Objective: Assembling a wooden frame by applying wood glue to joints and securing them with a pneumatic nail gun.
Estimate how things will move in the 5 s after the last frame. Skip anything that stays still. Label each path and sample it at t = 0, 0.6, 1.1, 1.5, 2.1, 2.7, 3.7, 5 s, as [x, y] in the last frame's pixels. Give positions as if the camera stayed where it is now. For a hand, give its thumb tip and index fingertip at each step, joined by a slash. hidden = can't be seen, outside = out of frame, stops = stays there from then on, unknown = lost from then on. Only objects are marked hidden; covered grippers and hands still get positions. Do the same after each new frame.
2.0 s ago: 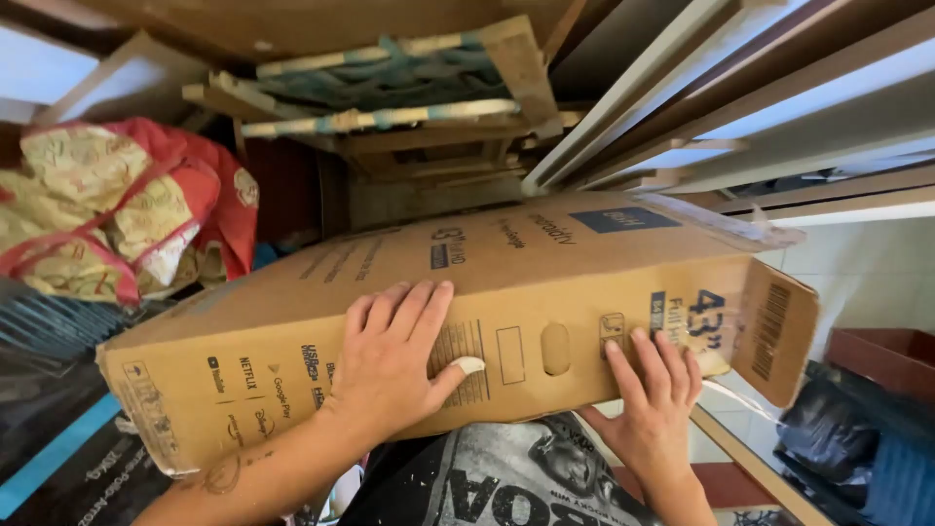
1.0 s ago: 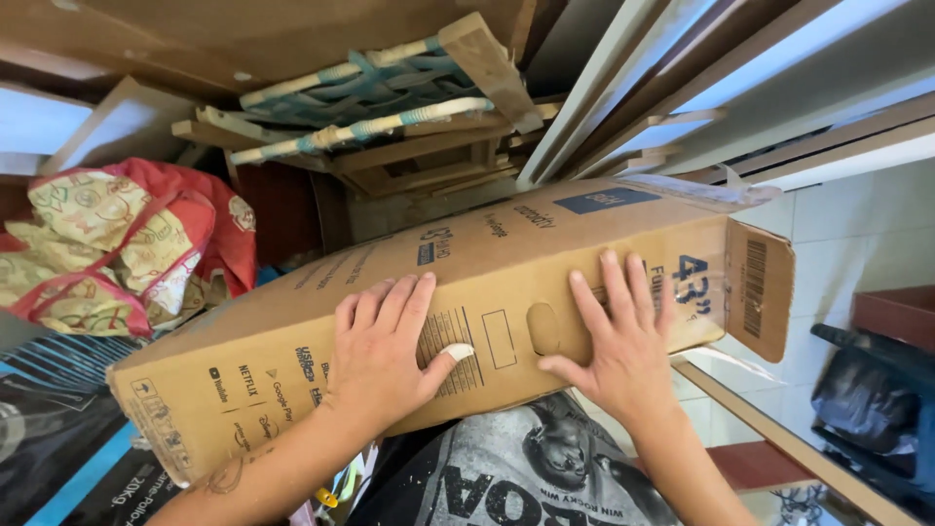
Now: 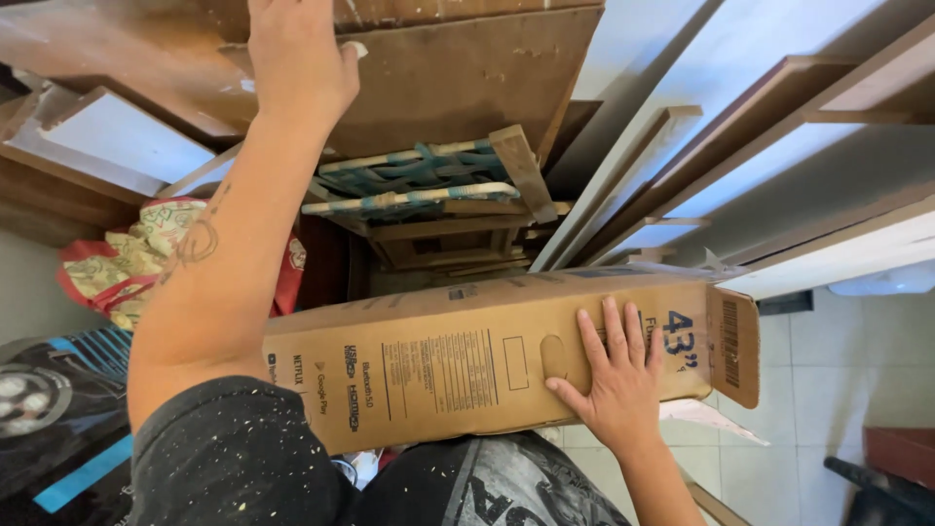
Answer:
brown cardboard 43-inch TV box: [489, 358] [486, 351] [488, 354] [495, 357] [497, 355] [496, 353] [488, 354] [576, 342]
left hand: [349, 38]/outside [357, 60]/outside [378, 65]/[368, 18] [387, 81]/[395, 8] [403, 73]/[413, 12] [394, 56]/[409, 31] [378, 62]/[390, 50] unknown
right hand: [547, 380]/[582, 313] [544, 376]/[579, 309] [544, 374]/[578, 308] [547, 375]/[579, 310] [559, 371]/[590, 306] [561, 370]/[591, 305] [549, 370]/[581, 308] [527, 344]/[565, 284]

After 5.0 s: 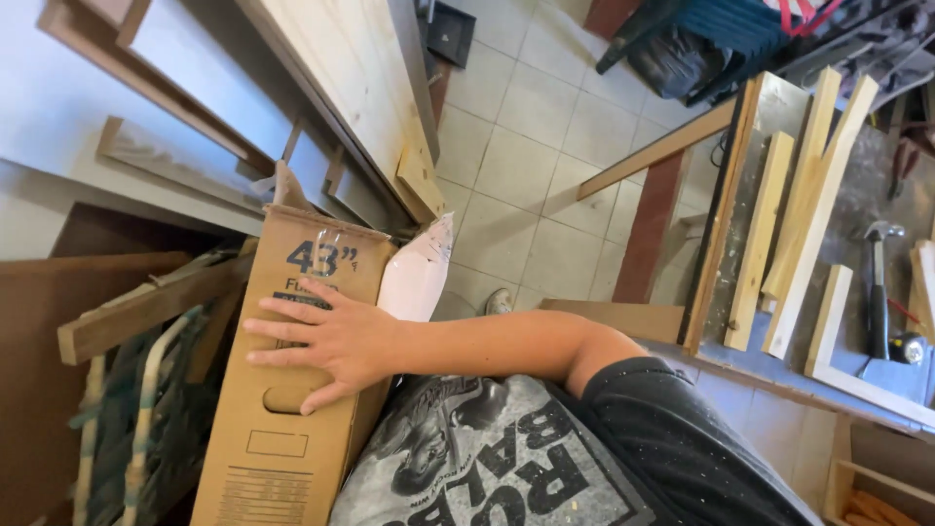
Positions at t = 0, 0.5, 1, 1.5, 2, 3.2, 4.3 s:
brown cardboard 43-inch TV box: [292, 387] [291, 385] [216, 378] [155, 347] [255, 230] hidden hidden
pale printed TV box with black screen picture: [416, 278] [416, 278] [416, 278] [342, 320] [473, 205] hidden hidden
right hand: [300, 415]/[247, 359] [305, 415]/[252, 361] [229, 389]/[184, 336] [303, 350]/[274, 323] [585, 235]/[580, 226] outside outside

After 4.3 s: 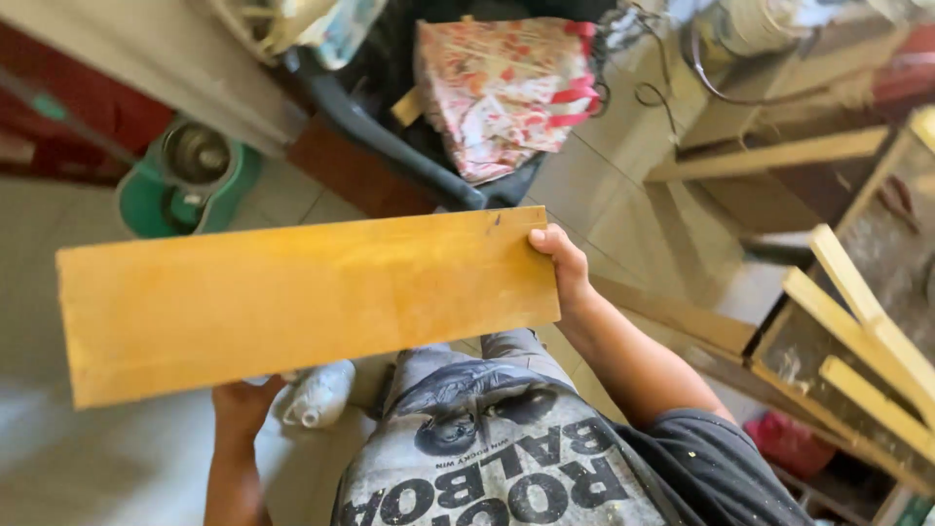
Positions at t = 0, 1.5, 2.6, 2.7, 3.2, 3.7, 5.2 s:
wooden drawer with brown bottom: [307, 304] outside outside outside outside outside hidden
left hand: [286, 381]/[239, 340] outside [614, 142]/[609, 163] [610, 148]/[604, 166] [613, 125]/[596, 147] [596, 111]/[587, 113] [807, 354]/[816, 359]
right hand: [525, 229]/[507, 232] outside outside outside outside [795, 45]/[786, 53] [748, 454]/[735, 451]

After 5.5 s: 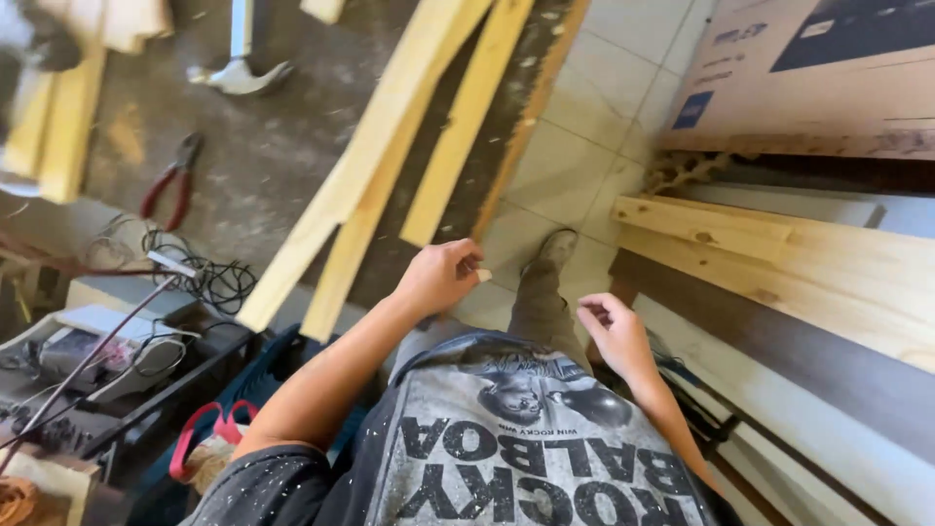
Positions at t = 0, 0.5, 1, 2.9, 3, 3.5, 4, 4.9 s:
left hand: [473, 278]/[478, 260] [638, 199]/[637, 182] outside outside outside outside outside outside
right hand: [578, 309]/[580, 301] [782, 191]/[780, 184] outside unknown

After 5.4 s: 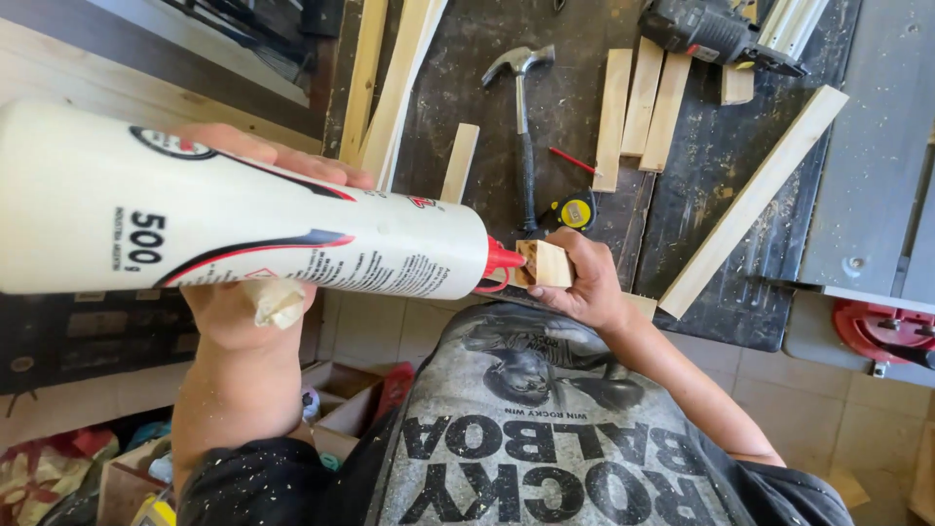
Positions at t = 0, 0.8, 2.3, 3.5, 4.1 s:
white glue bottle with red nozzle: [248, 219] [169, 253] outside [188, 258] [209, 231]
short wooden slat: [545, 264] [508, 281] [515, 266] [507, 275] [505, 272]
left hand: [272, 327]/[233, 165] [289, 339]/[248, 196] [257, 318]/[177, 204] [302, 311]/[250, 207] [319, 300]/[253, 167]
right hand: [531, 293]/[541, 249] [496, 308]/[505, 268] [499, 298]/[511, 256] [496, 302]/[507, 261] [491, 299]/[502, 259]

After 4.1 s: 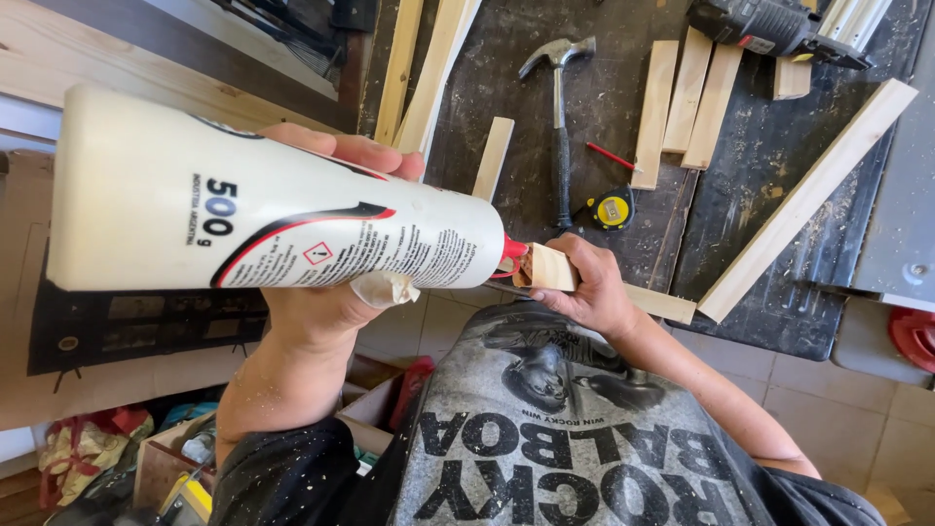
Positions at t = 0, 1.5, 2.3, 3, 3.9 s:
white glue bottle with red nozzle: [285, 216] [309, 245] [300, 257] [297, 268] [288, 269]
left hand: [389, 290]/[327, 151] [379, 279]/[329, 184] [388, 303]/[352, 233] [382, 316]/[351, 245] [384, 322]/[346, 246]
right hand: [534, 295]/[545, 254] [547, 268]/[560, 249] [542, 272]/[557, 252] [541, 282]/[556, 258] [539, 282]/[554, 260]

